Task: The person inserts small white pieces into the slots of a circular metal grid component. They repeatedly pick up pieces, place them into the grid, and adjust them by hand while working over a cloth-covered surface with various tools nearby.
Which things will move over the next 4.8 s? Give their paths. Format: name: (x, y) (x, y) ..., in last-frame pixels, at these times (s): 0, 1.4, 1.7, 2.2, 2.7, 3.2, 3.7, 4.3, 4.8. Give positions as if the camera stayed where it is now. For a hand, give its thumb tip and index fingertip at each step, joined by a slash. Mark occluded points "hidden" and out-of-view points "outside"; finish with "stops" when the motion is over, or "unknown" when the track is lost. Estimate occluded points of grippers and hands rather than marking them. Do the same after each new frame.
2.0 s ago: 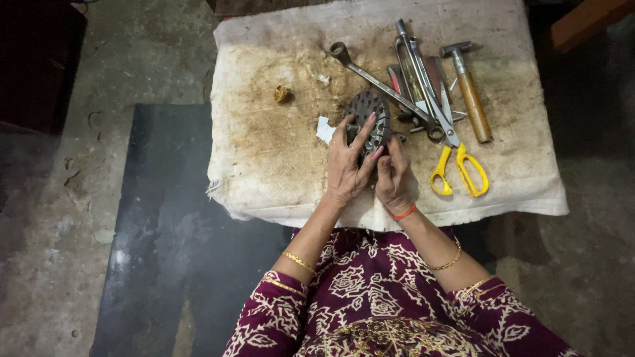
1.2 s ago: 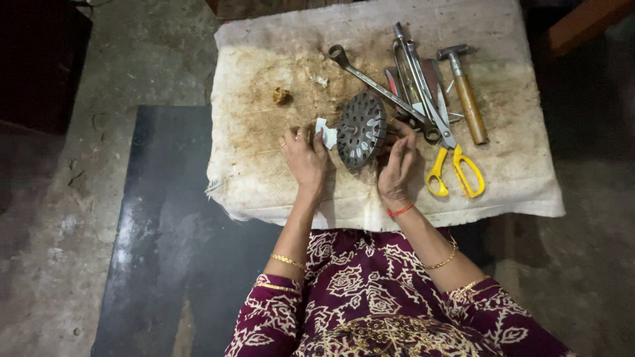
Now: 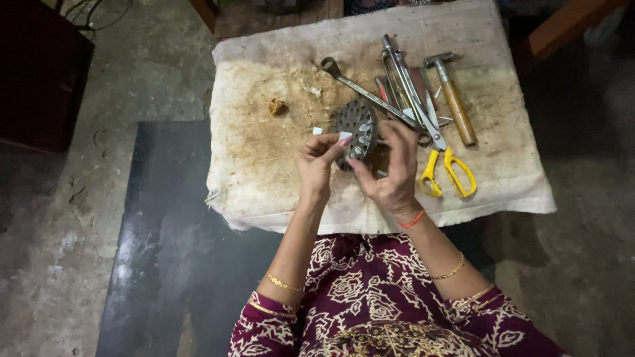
small white insulation piece: (345, 137) (354, 160) (361, 150) (372, 134) (382, 120) (373, 122) (376, 124) stops
left hand: (345, 142)/(342, 138) (353, 150)/(355, 149) (355, 147)/(358, 149) (365, 148)/(365, 143) (375, 173)/(325, 101) (373, 174)/(329, 106) (376, 181)/(337, 105) (375, 172)/(331, 105) (375, 171)/(335, 107)
right hand: (351, 161)/(385, 126) (357, 166)/(359, 152) (362, 158)/(362, 151) (369, 149)/(369, 144) (385, 123)/(388, 120) (376, 123)/(378, 115) (381, 129)/(385, 121) (381, 131)/(383, 124) (383, 137)/(386, 127)

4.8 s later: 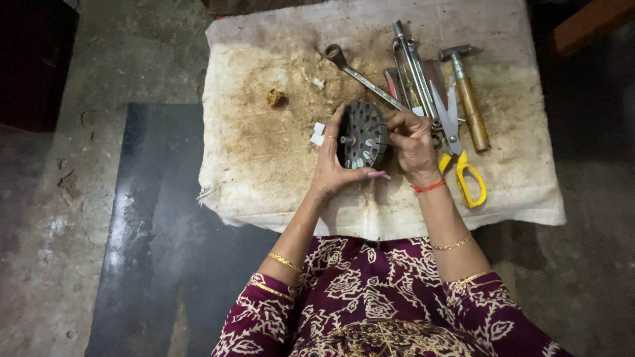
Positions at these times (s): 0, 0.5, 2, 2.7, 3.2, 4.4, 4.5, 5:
left hand: (377, 174)/(340, 104) (376, 175)/(345, 109) (376, 173)/(345, 110) (376, 175)/(346, 110) (377, 175)/(345, 109) (377, 165)/(363, 120) stops

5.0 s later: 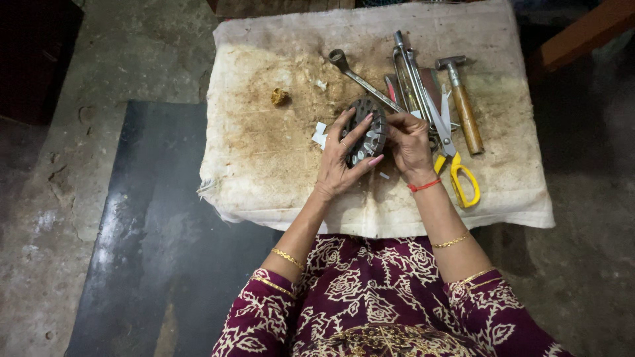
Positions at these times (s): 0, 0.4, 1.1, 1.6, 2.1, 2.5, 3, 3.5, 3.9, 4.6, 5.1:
small white insulation piece: (320, 128) (320, 128) (320, 128) (320, 128) (320, 128) (320, 128) (324, 126) (335, 117) (369, 126) (367, 138) (366, 150)
left hand: (379, 161)/(369, 118) (379, 161)/(369, 116) (380, 159)/(368, 115) (379, 159)/(368, 117) (372, 155)/(357, 112) (321, 129)/(307, 118) (328, 129)/(317, 120) (332, 122)/(329, 123) (361, 132)/(359, 126) (352, 134)/(357, 129) (360, 149)/(360, 149)
right hand: (386, 127)/(386, 120) (390, 143)/(383, 125) (382, 157)/(375, 130) (380, 152)/(373, 133) (387, 150)/(379, 126) (396, 114)/(391, 106) (383, 120)/(387, 113) (392, 117)/(400, 102) (366, 144)/(370, 114) (367, 145)/(372, 129) (365, 158)/(370, 151)

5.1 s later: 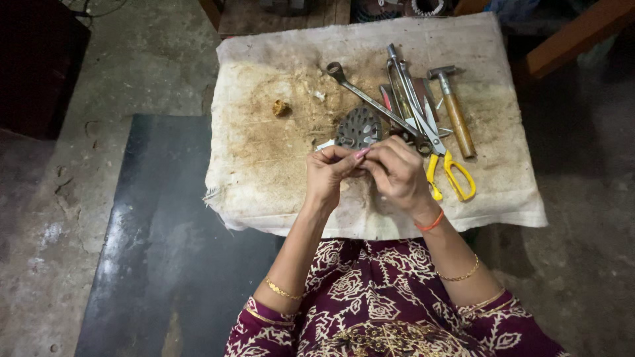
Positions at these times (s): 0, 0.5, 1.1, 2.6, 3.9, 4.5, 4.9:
small white insulation piece: (364, 152) (364, 163) (365, 163) (387, 157) hidden (389, 130) (388, 134)
left hand: (358, 153)/(358, 153) (359, 150)/(359, 154) (360, 152)/(358, 154) (377, 157)/(380, 151) (375, 186)/(351, 95) (375, 180)/(347, 108) (376, 180)/(351, 110)
right hand: (363, 161)/(368, 154) (362, 173)/(364, 148) (364, 184)/(367, 150) (388, 157)/(386, 154) (391, 134)/(394, 131) stops

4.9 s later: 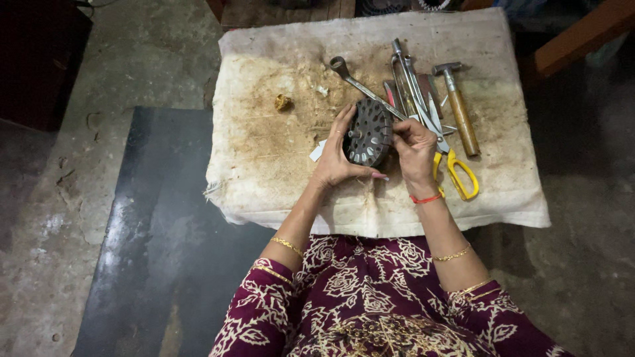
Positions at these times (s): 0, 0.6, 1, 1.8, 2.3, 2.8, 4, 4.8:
left hand: (377, 176)/(352, 105) (377, 175)/(353, 105) (377, 176)/(353, 106) (377, 175)/(354, 106) (382, 168)/(352, 103) (387, 168)/(373, 116) stops
right hand: (392, 135)/(392, 130) (390, 136)/(390, 129) (390, 131)/(392, 125) (390, 132)/(390, 126) (402, 140)/(393, 126) (407, 144)/(384, 126) (414, 140)/(383, 125) (421, 133)/(386, 120)

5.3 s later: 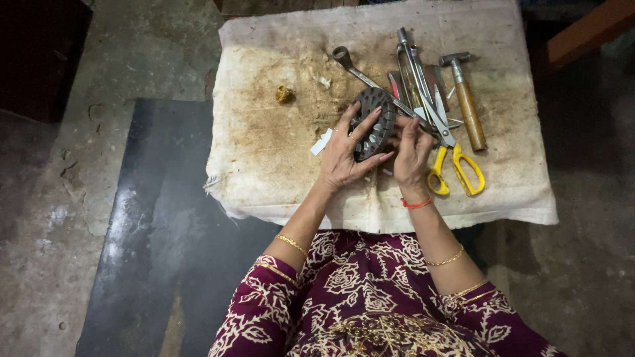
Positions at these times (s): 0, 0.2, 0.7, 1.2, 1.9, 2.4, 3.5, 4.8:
left hand: (388, 158)/(376, 110) (387, 159)/(376, 111) (387, 160)/(377, 113) (387, 161)/(363, 105) (385, 159)/(361, 105) (385, 157)/(359, 104) (326, 135)/(320, 122) (377, 111)/(365, 95)
right hand: (416, 120)/(387, 118) (416, 116)/(385, 119) (414, 113)/(388, 116) (384, 121)/(388, 110) (387, 115)/(391, 112) (417, 105)/(421, 119) (397, 135)/(403, 112) (393, 111)/(387, 114)

